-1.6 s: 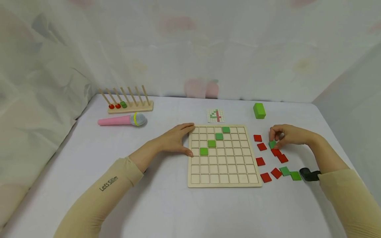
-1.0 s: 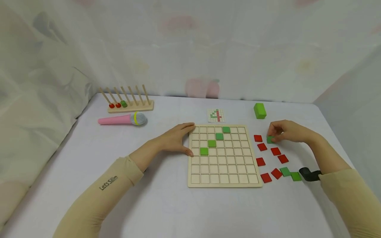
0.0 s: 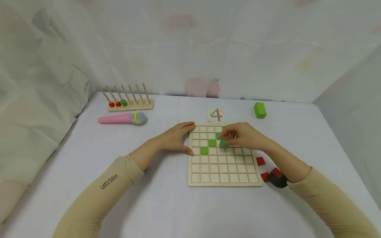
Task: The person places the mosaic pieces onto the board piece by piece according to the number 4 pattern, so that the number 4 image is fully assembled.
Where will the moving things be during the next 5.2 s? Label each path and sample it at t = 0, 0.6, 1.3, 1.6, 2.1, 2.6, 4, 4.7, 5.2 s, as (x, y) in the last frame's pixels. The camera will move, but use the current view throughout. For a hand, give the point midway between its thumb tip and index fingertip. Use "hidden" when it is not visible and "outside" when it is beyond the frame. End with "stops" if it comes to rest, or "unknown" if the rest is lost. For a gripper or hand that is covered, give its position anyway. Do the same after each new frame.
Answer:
dark green square mosaic tile: (223, 143) (205, 152) (204, 158) stops
right hand: (218, 142) (201, 152) (200, 158) (200, 158) (200, 158) (200, 159) (254, 141) (286, 160) (290, 166)

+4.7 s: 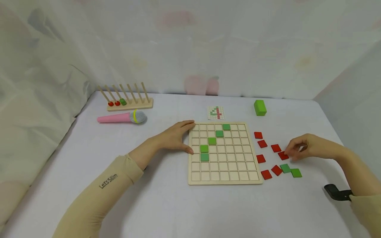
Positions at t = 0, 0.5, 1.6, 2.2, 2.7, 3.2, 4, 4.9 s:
light green square mosaic tile: (296, 173) (296, 173) (296, 173) (293, 163) (288, 157) (260, 150) (220, 145) (214, 155)
right hand: (286, 158) (291, 164) (293, 172) (292, 165) (286, 157) (256, 151) (216, 145) (209, 153)

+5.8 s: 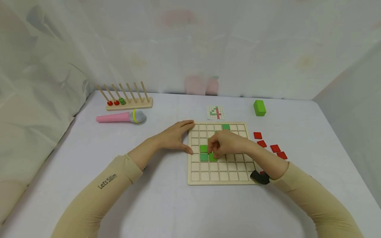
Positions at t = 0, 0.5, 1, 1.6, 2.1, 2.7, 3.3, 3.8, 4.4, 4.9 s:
dark green square mosaic tile: (285, 168) (285, 168) (285, 168) (285, 168) (285, 168) (285, 168) (285, 168) (285, 167) (287, 167) (273, 158)
right hand: (208, 157) (208, 157) (209, 153) (236, 141) (265, 149) (283, 166) (282, 169) (282, 169) (285, 166) (271, 159)

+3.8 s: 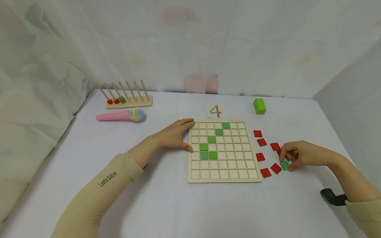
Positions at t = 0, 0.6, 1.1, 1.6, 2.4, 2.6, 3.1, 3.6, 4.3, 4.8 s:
dark green square mosaic tile: (285, 165) (286, 165) (273, 156) (252, 152) (230, 147) (226, 147) (221, 149) (222, 153) stops
right hand: (282, 167) (285, 164) (271, 157) (248, 153) (225, 147) (221, 147) (217, 148) (217, 152) stops

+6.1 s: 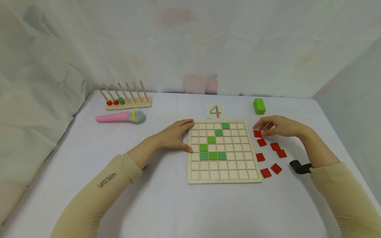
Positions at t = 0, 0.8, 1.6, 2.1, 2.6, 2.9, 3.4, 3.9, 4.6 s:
red square mosaic tile: (258, 134) (259, 135) (262, 133) (243, 126) (229, 126) (227, 131) stops
right hand: (255, 133) (257, 135) (260, 133) (239, 127) (225, 125) (223, 129) stops

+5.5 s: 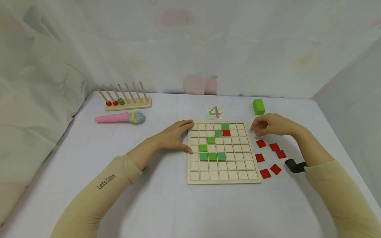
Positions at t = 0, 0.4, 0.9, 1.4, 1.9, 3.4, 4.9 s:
red square mosaic tile: (261, 143) (261, 143) (261, 143) (261, 143) (261, 143) (237, 130) (228, 140)
right hand: (251, 133) (258, 138) (258, 142) (258, 144) (260, 144) (233, 130) (224, 139)

